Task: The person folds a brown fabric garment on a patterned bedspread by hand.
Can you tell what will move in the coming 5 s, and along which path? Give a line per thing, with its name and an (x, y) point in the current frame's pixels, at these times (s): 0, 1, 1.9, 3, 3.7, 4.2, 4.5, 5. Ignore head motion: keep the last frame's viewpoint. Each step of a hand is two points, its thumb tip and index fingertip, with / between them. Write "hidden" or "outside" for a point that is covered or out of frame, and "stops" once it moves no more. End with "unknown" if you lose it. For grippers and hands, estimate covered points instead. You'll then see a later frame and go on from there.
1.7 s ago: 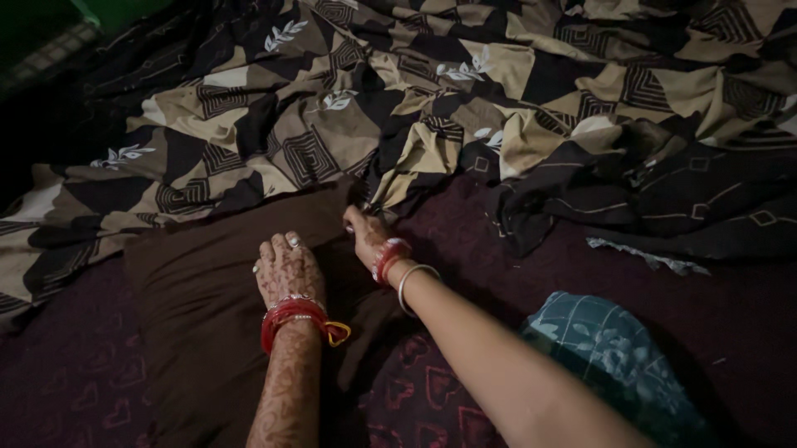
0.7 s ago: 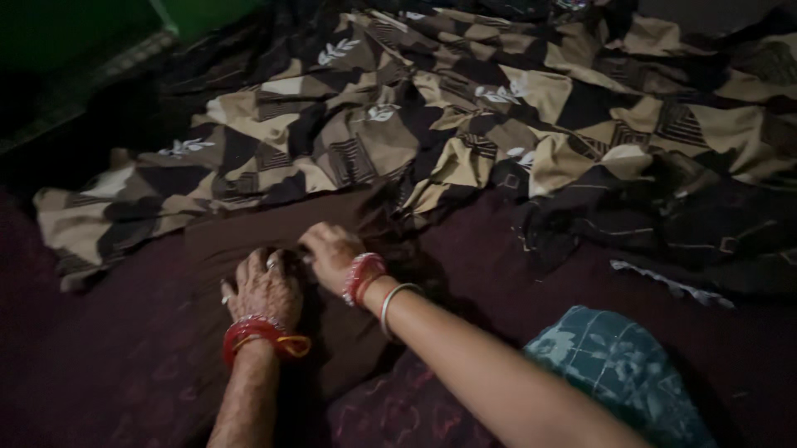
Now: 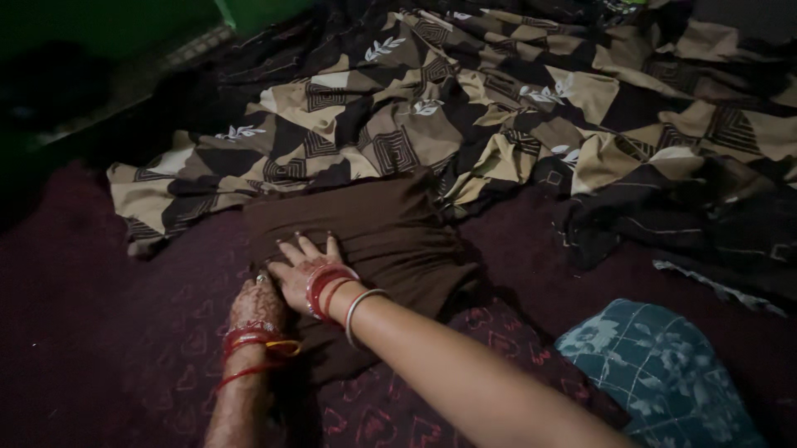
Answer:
left hand: (268, 284)/(262, 273) (258, 292)/(263, 283) (263, 297)/(262, 306) (270, 286)/(271, 280) (283, 306)/(280, 294) (284, 293)/(277, 272) (328, 282)/(329, 256) (341, 296)/(337, 270)
right hand: (282, 281)/(272, 264) (290, 272)/(285, 260) (291, 273)/(283, 269) (312, 252)/(305, 250) (321, 257)/(309, 254) (318, 251)/(318, 245) (338, 245)/(334, 230) (356, 267)/(354, 274)

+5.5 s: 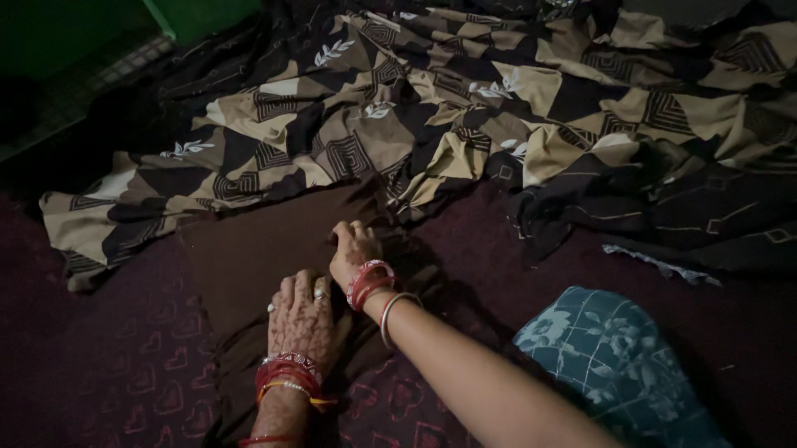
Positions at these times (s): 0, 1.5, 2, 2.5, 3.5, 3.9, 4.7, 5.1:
brown fabric cover: (296, 280) (292, 293) (291, 295) (288, 291) (300, 289) (298, 280) (310, 281) (313, 271)
left hand: (346, 321)/(322, 277) (395, 294)/(386, 275) (397, 273)/(396, 265) (395, 274)/(392, 254) (322, 300)/(317, 268) (327, 295)/(320, 274) (276, 414)/(271, 319) (263, 368)/(263, 324)
right hand: (341, 248)/(337, 235) (395, 226)/(390, 213) (395, 247)/(408, 247) (409, 261)/(408, 265) (414, 257)/(413, 256) (338, 237)/(338, 228) (292, 280)/(286, 269) (283, 290)/(267, 276)

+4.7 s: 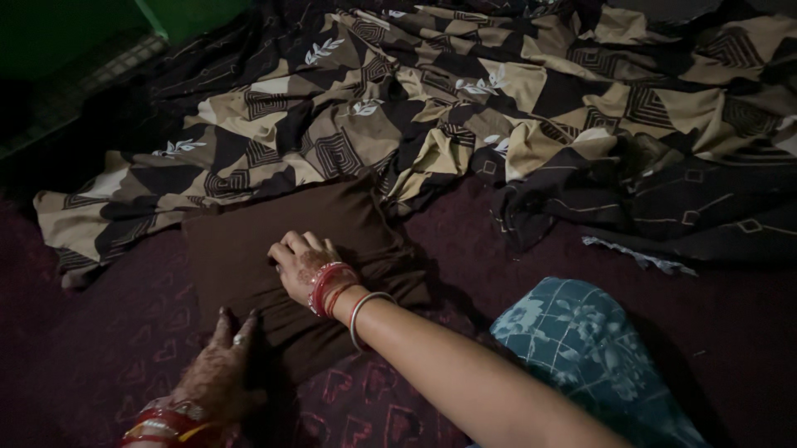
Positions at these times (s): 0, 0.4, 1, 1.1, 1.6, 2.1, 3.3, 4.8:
brown fabric cover: (299, 271) (301, 261) (303, 270) (302, 270) (299, 274) (300, 276) (205, 235) (215, 246)
maroon heart-patterned pillow: (367, 398) (367, 398) (367, 398) (367, 398) (367, 398) (367, 398) (300, 358) (329, 327)
left hand: (264, 399)/(260, 308) (252, 355)/(252, 312) (247, 383)/(231, 340) (244, 381)/(224, 341) (252, 340)/(218, 320) (215, 308)/(207, 341) (218, 348)/(192, 295) (171, 306)/(166, 299)
right hand: (280, 270)/(275, 259) (272, 279)/(257, 266) (273, 288)/(252, 279) (270, 289)/(251, 280) (294, 259)/(305, 241) (268, 282)/(239, 266) (211, 307)/(204, 277) (179, 387)/(184, 383)

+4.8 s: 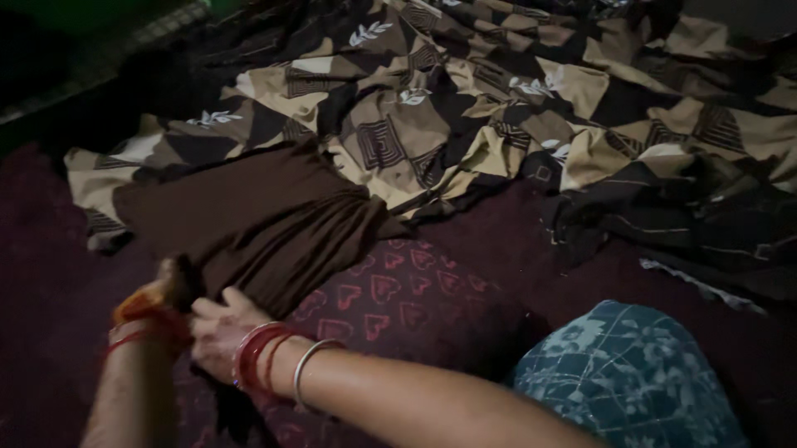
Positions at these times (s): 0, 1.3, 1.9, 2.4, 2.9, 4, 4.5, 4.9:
brown fabric cover: (255, 224) (272, 225) (274, 236) (273, 226) (275, 236) (228, 227) (250, 216) (259, 232)
left hand: (206, 279)/(201, 272) (178, 276)/(165, 290) (193, 262)/(179, 284) (192, 262)/(185, 288) (198, 262)/(181, 277) (256, 249)/(256, 208) (261, 268)/(267, 217) (269, 293)/(282, 235)
right hand: (213, 362)/(217, 358) (202, 339)/(211, 334) (228, 359)/(231, 356) (209, 303)/(213, 300) (218, 325)/(221, 321) (279, 287)/(267, 246) (296, 268)/(277, 259) (327, 286)/(298, 284)

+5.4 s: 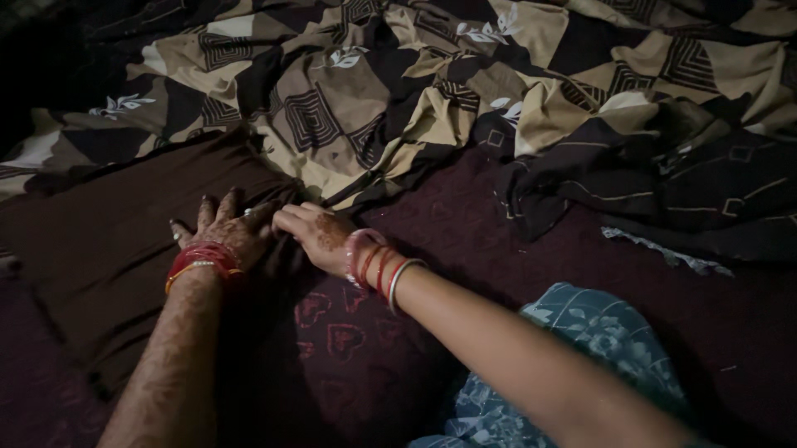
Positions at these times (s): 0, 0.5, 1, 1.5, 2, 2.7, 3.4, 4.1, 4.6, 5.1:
brown fabric cover: (143, 243) (163, 261) (166, 257) (162, 262) (177, 241) (123, 216) (28, 186) outside outside outside
maroon heart-patterned pillow: (324, 348) (324, 348) (324, 348) (324, 348) (370, 323) (301, 355) outside outside hidden hidden
left hand: (272, 227)/(267, 202) (251, 233)/(247, 205) (263, 235)/(273, 202) (296, 223)/(312, 210) (332, 233)/(326, 219) (219, 272)/(213, 273) (93, 180)/(100, 180) (72, 219)/outside (76, 252)/outside (4, 277)/outside
right hand: (296, 233)/(280, 228) (323, 262)/(301, 261) (342, 230)/(315, 215) (334, 221)/(327, 212) (325, 230)/(325, 224) (219, 241)/(230, 244) (186, 178)/(143, 171) (78, 173)/(54, 142) (40, 139)/(40, 114) (54, 138)/(57, 130)

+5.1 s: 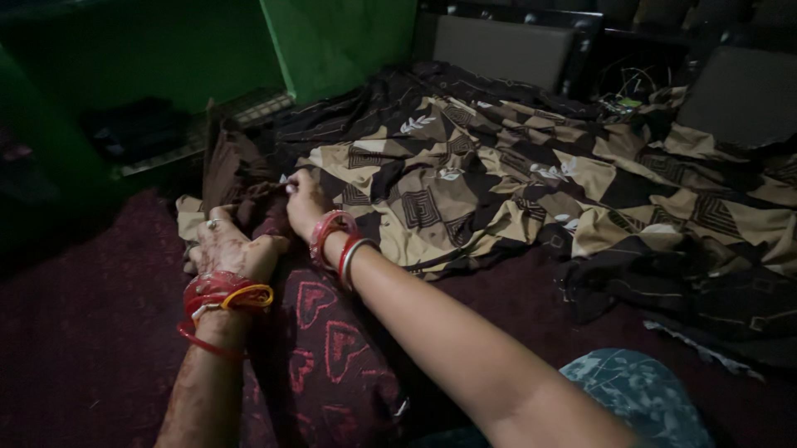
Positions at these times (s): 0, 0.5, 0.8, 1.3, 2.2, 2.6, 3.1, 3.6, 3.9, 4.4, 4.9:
brown fabric cover: (234, 189) (232, 192) (244, 193) (262, 227) (275, 243) (283, 244) (291, 262) (316, 294) (329, 302) (336, 302) (341, 278)
maroon heart-patterned pillow: (318, 342) (311, 351) (322, 347) (368, 346) (423, 348) (430, 343) (446, 363) (448, 381) (447, 388) (437, 386) (437, 386)
left hand: (285, 244)/(227, 214) (274, 241)/(212, 219) (275, 237)/(232, 220) (304, 244)/(279, 228) (331, 254)/(310, 230) (332, 261)/(309, 230) (349, 272)/(348, 264) (407, 311)/(401, 298) (429, 327)/(418, 310) (404, 333)/(367, 290) (299, 348)/(294, 319)
right hand: (290, 184)/(291, 180) (301, 216)/(286, 213) (280, 228)/(284, 235) (327, 210)/(306, 201) (345, 231)/(330, 225) (352, 246)/(347, 227) (372, 256)/(370, 229) (418, 283)/(413, 283) (438, 305)/(425, 300) (376, 288)/(371, 275) (373, 296)/(370, 278)

